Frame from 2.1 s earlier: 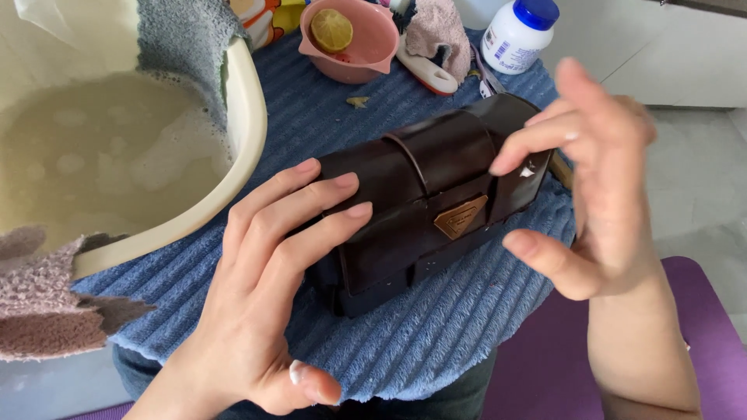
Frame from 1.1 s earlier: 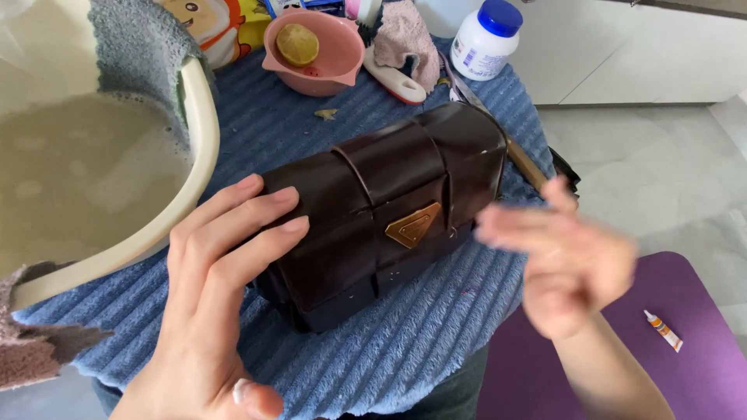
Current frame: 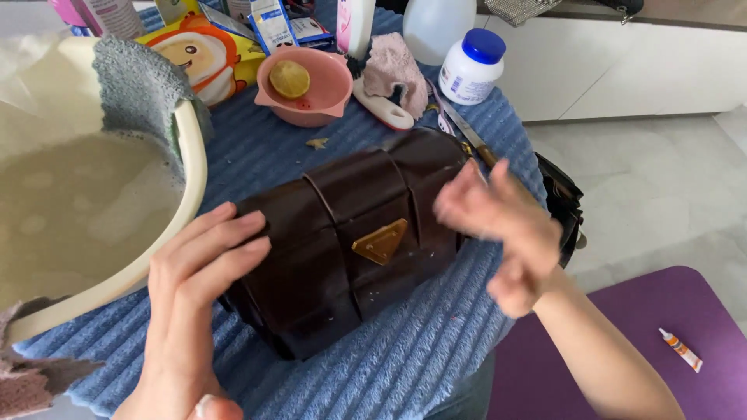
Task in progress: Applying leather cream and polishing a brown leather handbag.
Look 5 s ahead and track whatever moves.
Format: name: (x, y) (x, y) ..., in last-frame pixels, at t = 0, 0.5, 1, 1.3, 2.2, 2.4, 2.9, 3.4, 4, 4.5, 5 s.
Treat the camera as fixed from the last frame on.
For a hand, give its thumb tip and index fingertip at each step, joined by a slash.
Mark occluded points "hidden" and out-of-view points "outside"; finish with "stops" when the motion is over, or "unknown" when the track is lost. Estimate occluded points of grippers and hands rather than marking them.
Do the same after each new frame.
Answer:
dark brown leather handbag: (348, 243) (352, 244) (361, 252) (373, 255) (376, 257) (372, 260) (375, 261) (374, 252) (361, 280) (352, 280) (349, 282)
left hand: (231, 402)/(262, 246) (234, 407)/(270, 246) outside/(282, 267) (270, 404)/(295, 289) (272, 354)/(297, 334) (268, 352)/(290, 335) (267, 348)/(291, 323) (262, 358)/(293, 309) outside/(308, 317) outside/(299, 308) outside/(295, 310)
right hand: (502, 271)/(482, 194) (519, 283)/(477, 210) (544, 163)/(488, 88) (569, 147)/(468, 108) (583, 118)/(474, 117) (590, 100)/(489, 107) (604, 175)/(465, 158) (715, 175)/(529, 177) (501, 305)/(380, 257) (533, 214)/(400, 201) (566, 285)/(429, 280)

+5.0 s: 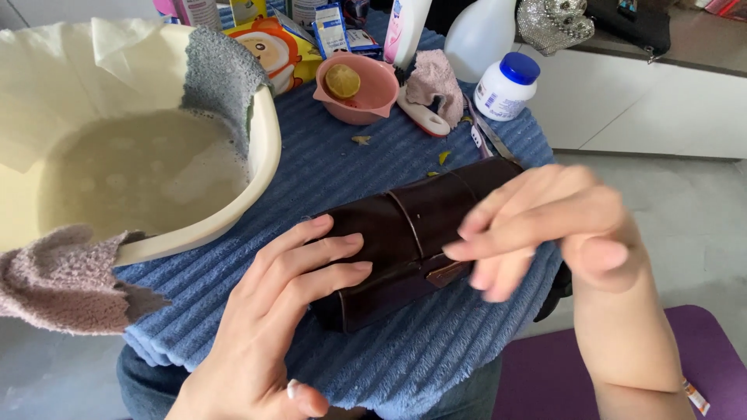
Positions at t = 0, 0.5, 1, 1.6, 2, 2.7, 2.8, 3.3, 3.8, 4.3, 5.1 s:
dark brown leather handbag: (418, 243) (420, 247) (397, 254) (390, 267) (387, 262) (395, 268) (395, 270) (396, 267) (399, 270) (407, 271) (441, 253)
left hand: (327, 398)/(361, 270) (329, 401)/(362, 274) (335, 411)/(358, 280) (356, 417)/(304, 261) outside/(310, 265) outside/(299, 246) outside/(305, 250) outside/(380, 328) outside/(302, 347) outside/(274, 345) outside/(416, 278)
right hand: (607, 238)/(480, 250) (548, 181)/(449, 188) (435, 257)/(368, 202) (405, 391)/(302, 232) (421, 373)/(305, 313) (399, 392)/(359, 279) (400, 390)/(347, 316) (404, 415)/(378, 302) (473, 412)/(443, 251) (435, 340)/(367, 189) (526, 252)/(465, 150)

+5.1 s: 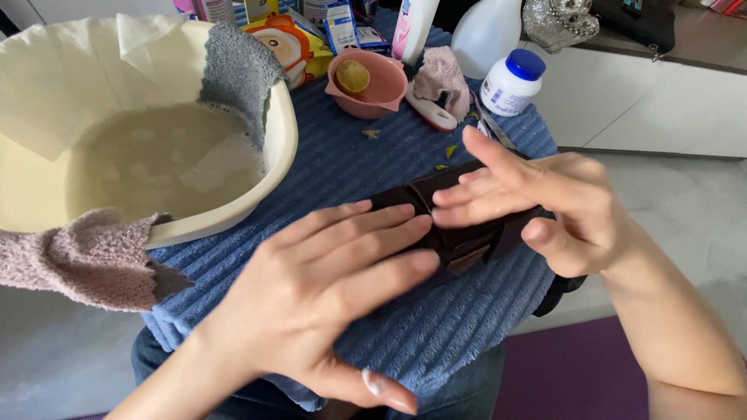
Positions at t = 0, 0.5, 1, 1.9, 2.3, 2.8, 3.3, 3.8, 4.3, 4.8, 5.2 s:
dark brown leather handbag: (449, 228) (456, 224) (455, 218) (463, 210) (460, 210) (462, 217) (462, 211) (454, 214) (452, 226) (446, 223) (442, 221)
left hand: (422, 405)/(426, 251) (468, 373)/(452, 195) (466, 360)/(446, 200) (465, 359)/(440, 203) (466, 350)/(431, 196) (467, 345)/(437, 201) (459, 359)/(428, 198) (446, 365)/(408, 188) (446, 374)/(418, 209) (429, 381)/(410, 241) (406, 373)/(379, 228)
right hand: (529, 226)/(473, 135) (510, 275)/(508, 169) (457, 264)/(507, 188) (509, 264)/(532, 141) (455, 307)/(457, 182) (443, 307)/(447, 197) (428, 319)/(438, 282) (389, 319)/(394, 279) (462, 287)/(446, 169) (434, 283)/(387, 167) (467, 144)/(440, 109)

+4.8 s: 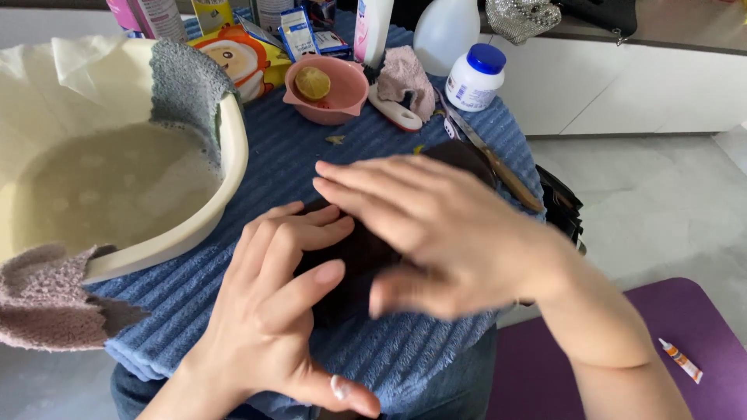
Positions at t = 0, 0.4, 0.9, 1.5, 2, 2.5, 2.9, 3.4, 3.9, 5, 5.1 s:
dark brown leather handbag: (391, 233) (385, 232) (384, 239) (419, 230) (414, 234) (431, 233) (433, 224) (426, 214) (405, 192) (389, 192) (390, 192)
left hand: (387, 401)/(347, 258) (361, 395)/(315, 247) (359, 416)/(281, 273) (390, 398)/(363, 258) (394, 400)/(369, 254) (395, 403)/(361, 268) (457, 371)/(413, 167) (478, 310)/(486, 201) (467, 291)/(467, 246) (453, 240)/(406, 92) (458, 235)/(396, 76)
right hand: (371, 303)/(323, 180) (408, 147)/(384, 111) (301, 248)/(317, 161) (404, 336)/(310, 210) (392, 209)/(387, 123) (541, 320)/(368, 219) (445, 261)/(438, 123) (479, 281)/(442, 116) (525, 201)/(466, 138) (415, 160)/(405, 91) (418, 162)/(406, 94)

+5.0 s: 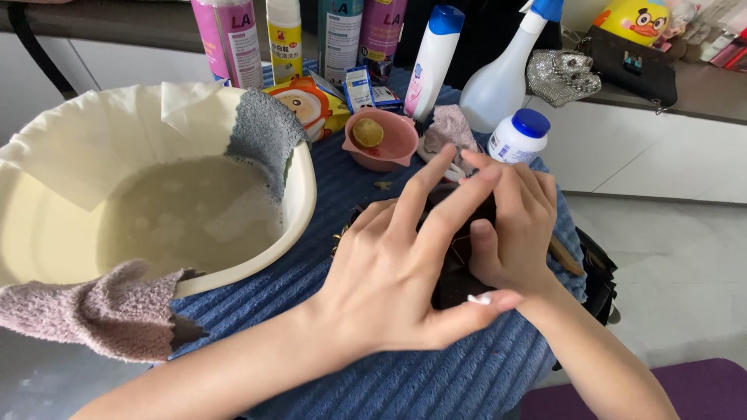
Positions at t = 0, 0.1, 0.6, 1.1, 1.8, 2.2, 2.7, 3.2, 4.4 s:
dark brown leather handbag: (449, 245) (451, 245) (437, 236) (451, 248) (424, 239) (424, 239) (432, 240) (431, 241) (427, 242)
left hand: (512, 296)/(476, 165) (519, 293)/(471, 154) (531, 327)/(537, 209) (494, 254)/(480, 152) (454, 256)/(420, 152) (438, 230)/(411, 150) (418, 218)/(407, 165) (405, 212)/(400, 169) (406, 212)/(398, 169)
right hand: (475, 220)/(464, 155) (477, 221)/(463, 157) (490, 213)/(480, 157) (504, 203)/(493, 159) (467, 217)/(460, 157) (458, 330)/(424, 270) (431, 373)/(390, 301) (432, 383)/(390, 323) (433, 341)/(420, 276)

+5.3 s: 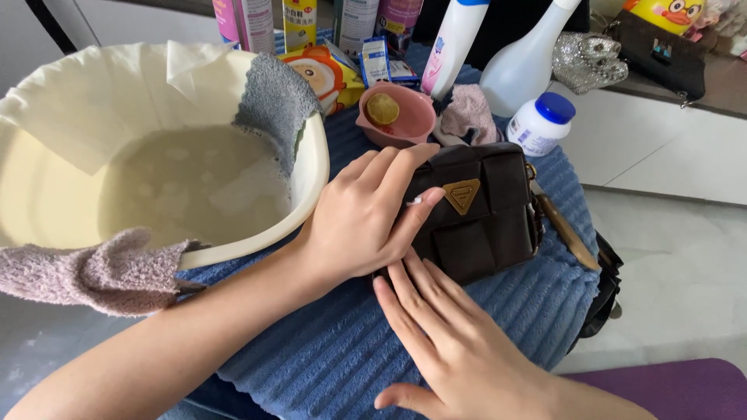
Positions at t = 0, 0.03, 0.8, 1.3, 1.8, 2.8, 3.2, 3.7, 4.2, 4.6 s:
dark brown leather handbag: (455, 219) (454, 219) (456, 218) (454, 220) (454, 223) (483, 234) (486, 233) (512, 259) (518, 303) (467, 265)
left hand: (434, 190)/(431, 144) (434, 189)/(430, 143) (432, 186)/(428, 144) (426, 188)/(426, 147) (429, 191)/(427, 150) (479, 252)/(480, 204) (474, 283)/(476, 223) (506, 372)/(511, 307) outside/(540, 377) (469, 419)/(475, 339)
right hand: (381, 389)/(384, 284) (383, 385)/(381, 285) (458, 299)/(500, 232) (440, 311)/(433, 245) (477, 281)/(510, 212) (510, 300)/(530, 228) (500, 294)/(515, 243) (581, 326)/(577, 271) (556, 337)/(530, 274) (486, 273)/(481, 266)

